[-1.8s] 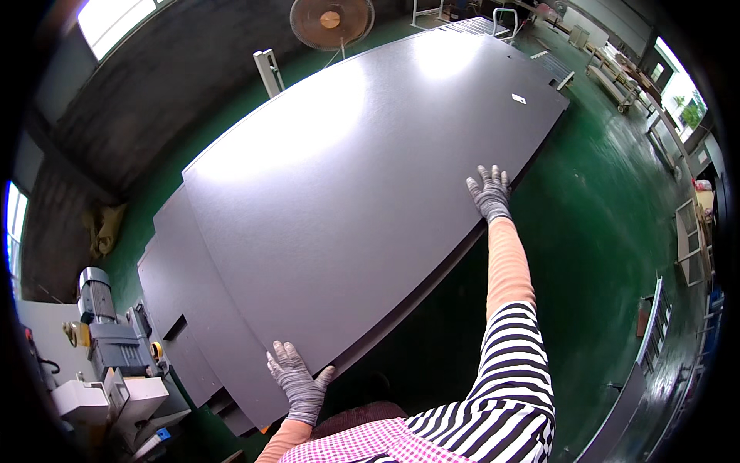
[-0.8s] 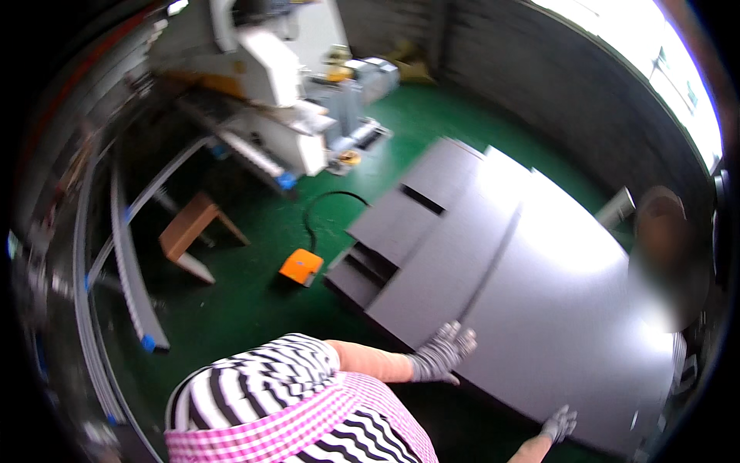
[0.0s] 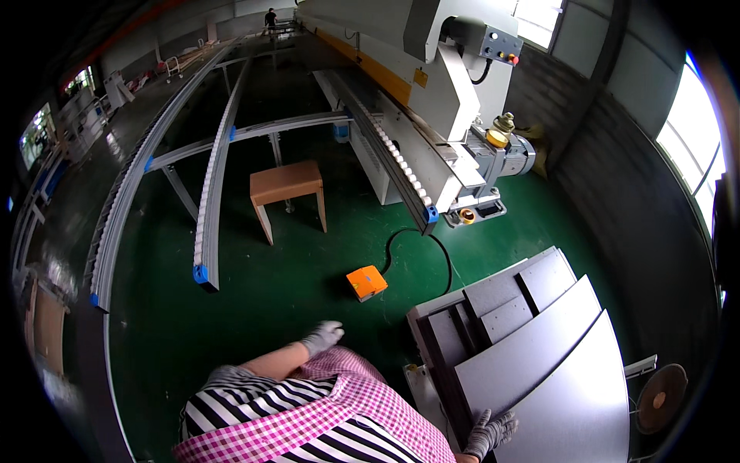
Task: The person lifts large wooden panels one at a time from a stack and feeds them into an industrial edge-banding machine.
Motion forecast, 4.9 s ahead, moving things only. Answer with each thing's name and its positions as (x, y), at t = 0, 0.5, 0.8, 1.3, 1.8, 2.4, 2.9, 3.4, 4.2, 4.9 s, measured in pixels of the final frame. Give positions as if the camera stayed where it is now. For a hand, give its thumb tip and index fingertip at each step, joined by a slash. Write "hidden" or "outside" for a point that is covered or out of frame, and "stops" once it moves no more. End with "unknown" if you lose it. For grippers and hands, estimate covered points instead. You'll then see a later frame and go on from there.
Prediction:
left hand: (342, 330)/(341, 326) (315, 339)/(312, 341) (318, 336)/(314, 339) (304, 338)/(302, 341) (300, 343)/(296, 343) (295, 339)/(290, 340) (301, 325)/(296, 326) (312, 310)/(306, 310) (287, 311)/(283, 312) (372, 220)/(379, 231)

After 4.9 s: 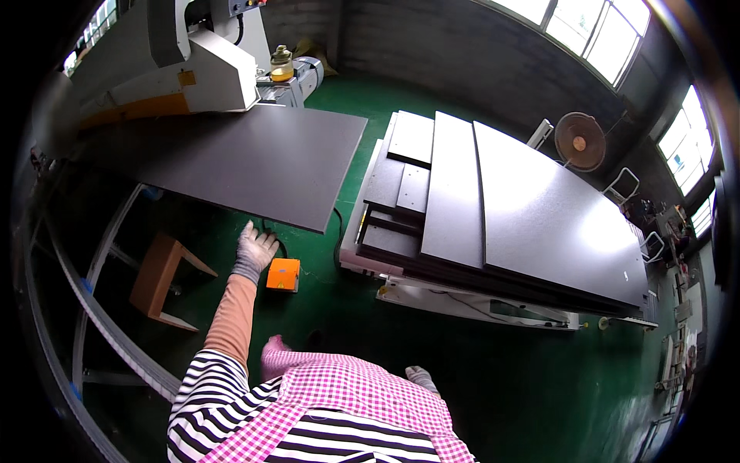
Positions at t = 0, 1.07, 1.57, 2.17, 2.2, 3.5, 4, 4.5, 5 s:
long gray panel with square notch: (208, 156) (208, 156) (208, 156) (208, 156) (208, 156) (357, 156) (264, 118) (368, 132) (476, 159)
left hand: (249, 222)/(260, 226) (392, 240)/(391, 247) (425, 275)/(428, 277) (199, 244)/(196, 237) (193, 242)/(189, 234) (181, 176)/(172, 172) (188, 170)/(180, 166) (175, 164)/(168, 164) (202, 184)/(193, 206)

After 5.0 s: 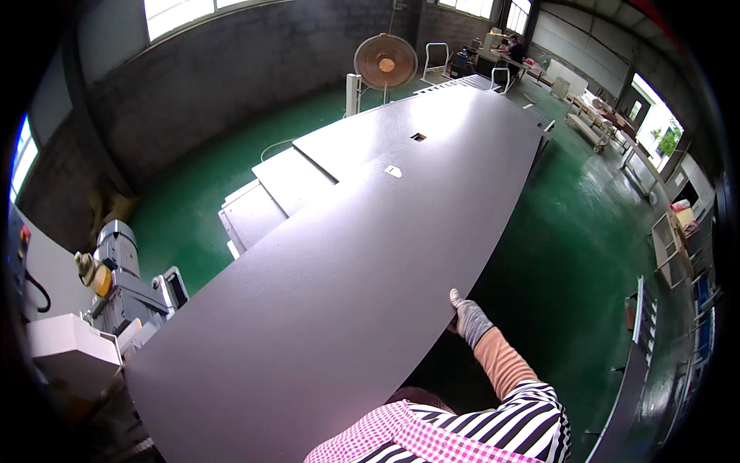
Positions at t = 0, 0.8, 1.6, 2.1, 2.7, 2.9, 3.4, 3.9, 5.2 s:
long gray panel with square notch: (347, 260) (417, 172) (402, 169) (355, 202) (342, 227) (335, 229) (296, 298) (329, 223) (386, 253)
left hand: outside (232, 337)/(237, 343) (264, 307)/(265, 309) (270, 313)/(259, 326) (279, 292)/(266, 304) (280, 289)/(270, 299) (316, 297)/(290, 299) (353, 304)/(314, 297) outside
right hand: (451, 289)/(445, 299) (447, 198)/(452, 186) (445, 183)/(449, 173) (445, 173)/(448, 165) (437, 189)/(451, 179) (438, 184)/(454, 177) unknown

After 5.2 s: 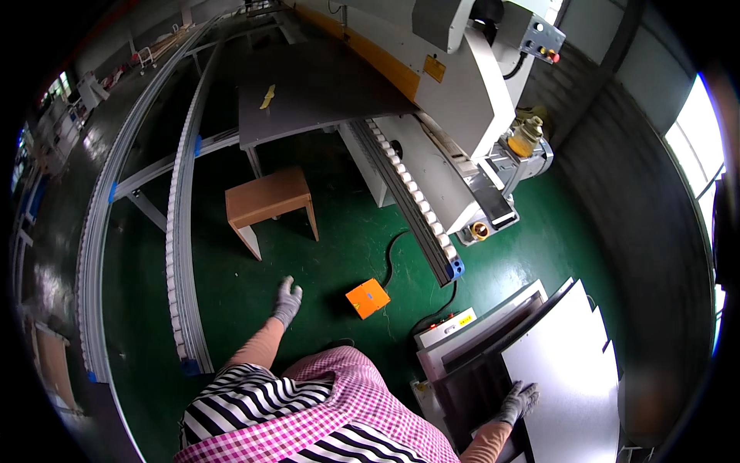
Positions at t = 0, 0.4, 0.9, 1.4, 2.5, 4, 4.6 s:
gray panel with yellow tape: (318, 83) (318, 83) (301, 125) (321, 195) (345, 215) (421, 222) (457, 232)
left hand: (297, 286)/(288, 277) (232, 178)/(218, 182) (262, 198)/(263, 199) (275, 251)/(279, 249) (256, 182)/(267, 185) (310, 182)/(315, 195) (361, 202)/(362, 219)
right hand: (525, 385)/(539, 387) (507, 375)/(519, 371) (389, 373)/(390, 365) (350, 333)/(347, 326) (377, 419)/(378, 409) (359, 443)/(349, 445) (347, 459)/(329, 457)

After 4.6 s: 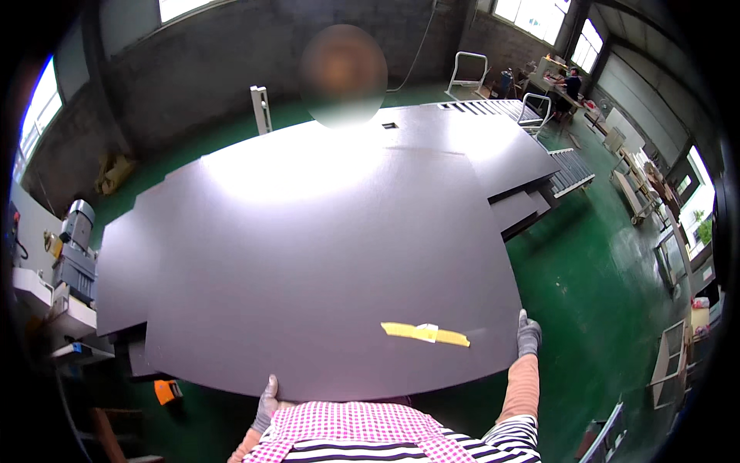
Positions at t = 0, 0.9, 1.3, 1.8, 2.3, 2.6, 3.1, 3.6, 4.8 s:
gray panel with yellow tape: (341, 249) (408, 194) (371, 207) (362, 213) (406, 210) (406, 223) (391, 237) (345, 249) (124, 298)
left hand: (272, 375)/(289, 371) (335, 311)/(334, 311) (277, 302)/(242, 300) (281, 312)/(243, 313) (276, 318)/(244, 317) (272, 316)/(245, 316) (278, 314)/(250, 315) (306, 306)/(272, 310) (175, 443)/(173, 441)
right hand: (523, 311)/(523, 325) (514, 242)/(523, 256) (511, 240)/(517, 256) (511, 234)/(515, 251) (497, 240)/(502, 252) (487, 238)/(501, 250) (488, 235)/(490, 246) (483, 239)/(481, 237) (180, 415)/(184, 415)

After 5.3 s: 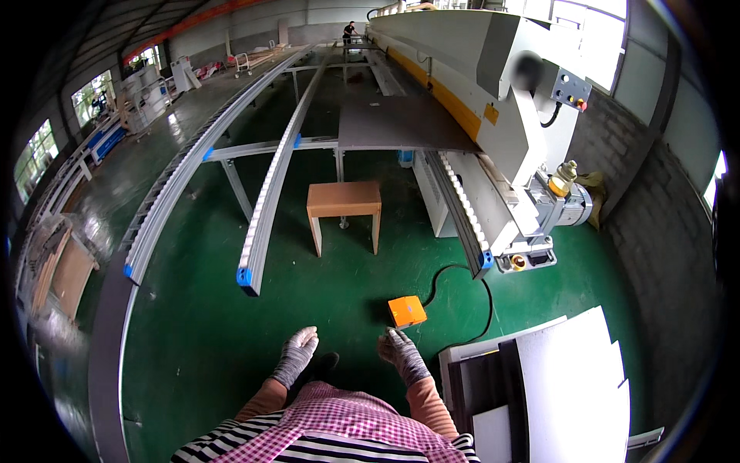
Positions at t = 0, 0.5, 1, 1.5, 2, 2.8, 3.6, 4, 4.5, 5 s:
short gray panel with white label: (395, 120) (395, 120) (390, 141) (398, 164) (413, 190) (477, 335) (538, 456) (550, 453) (542, 460) outside
left hand: (316, 337)/(316, 327) (305, 245)/(306, 235) (300, 212)/(301, 205) (321, 187)/(322, 180) (356, 170)/(351, 158) (391, 226)/(377, 232) (475, 367)/(487, 357) (490, 381)/(498, 372) (484, 374)/(495, 361) outside
right hand: (391, 331)/(387, 331) (368, 260)/(373, 246) (392, 212)/(382, 212) (403, 256)/(393, 253) (413, 318)/(405, 317) outside outside outside outside unknown

